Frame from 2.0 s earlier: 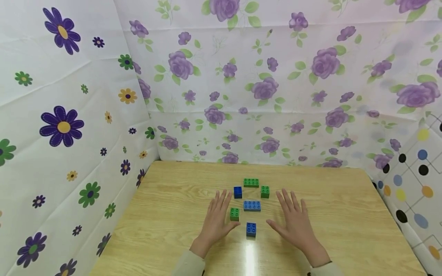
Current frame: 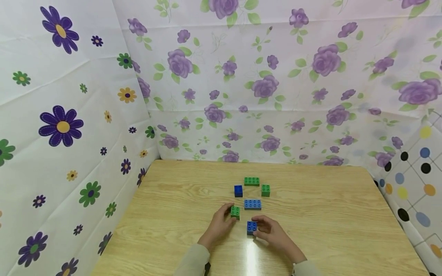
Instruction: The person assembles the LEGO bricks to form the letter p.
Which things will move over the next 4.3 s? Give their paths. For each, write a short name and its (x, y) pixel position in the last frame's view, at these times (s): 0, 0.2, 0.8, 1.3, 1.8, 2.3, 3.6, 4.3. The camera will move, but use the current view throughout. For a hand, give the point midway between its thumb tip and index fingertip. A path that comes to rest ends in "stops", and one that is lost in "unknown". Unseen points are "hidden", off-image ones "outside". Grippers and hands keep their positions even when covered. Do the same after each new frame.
green square LEGO brick: (235, 212) (235, 212) (235, 212) (235, 213) (235, 213) (235, 212) (249, 212) (251, 213)
left hand: (232, 208) (232, 208) (232, 208) (232, 208) (232, 208) (232, 208) (245, 208) (247, 210)

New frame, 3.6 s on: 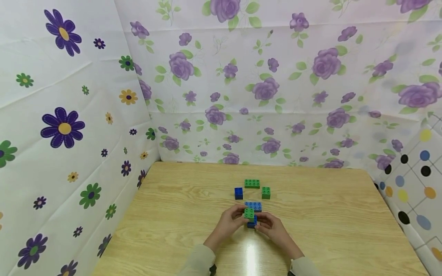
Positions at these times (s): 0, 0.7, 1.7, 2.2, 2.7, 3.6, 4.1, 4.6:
right hand: (252, 217) (252, 217) (252, 218) (252, 218) (252, 218) (258, 204) (255, 201) (253, 202)

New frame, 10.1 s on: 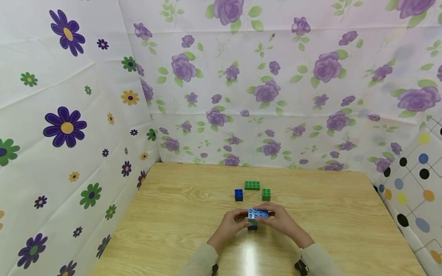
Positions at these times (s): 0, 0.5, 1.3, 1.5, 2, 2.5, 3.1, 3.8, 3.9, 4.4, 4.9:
right hand: (252, 211) (251, 210) (250, 211) (249, 211) (249, 211) (249, 211) (252, 205) (250, 193) (249, 192) (244, 188) (240, 190)

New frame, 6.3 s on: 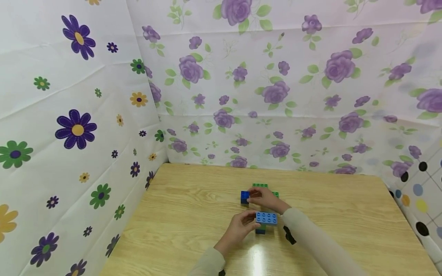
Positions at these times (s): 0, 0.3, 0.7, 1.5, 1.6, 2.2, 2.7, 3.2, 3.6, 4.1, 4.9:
dark blue square LEGO brick: (245, 197) (247, 197) (250, 196) (261, 200) (262, 201) (263, 212) stops
right hand: (244, 193) (247, 193) (250, 193) (260, 196) (262, 198) (264, 208) (262, 209) stops

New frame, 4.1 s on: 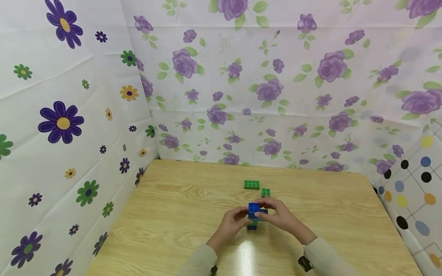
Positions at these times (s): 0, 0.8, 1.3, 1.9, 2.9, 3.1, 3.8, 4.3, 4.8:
green square LEGO brick: (266, 192) (266, 192) (266, 192) (266, 192) (265, 195) (266, 194) (267, 198) (270, 205) (270, 211)
right hand: (250, 206) (251, 205) (264, 192) (265, 188) (263, 191) (263, 190) (264, 194) (267, 201) (267, 206)

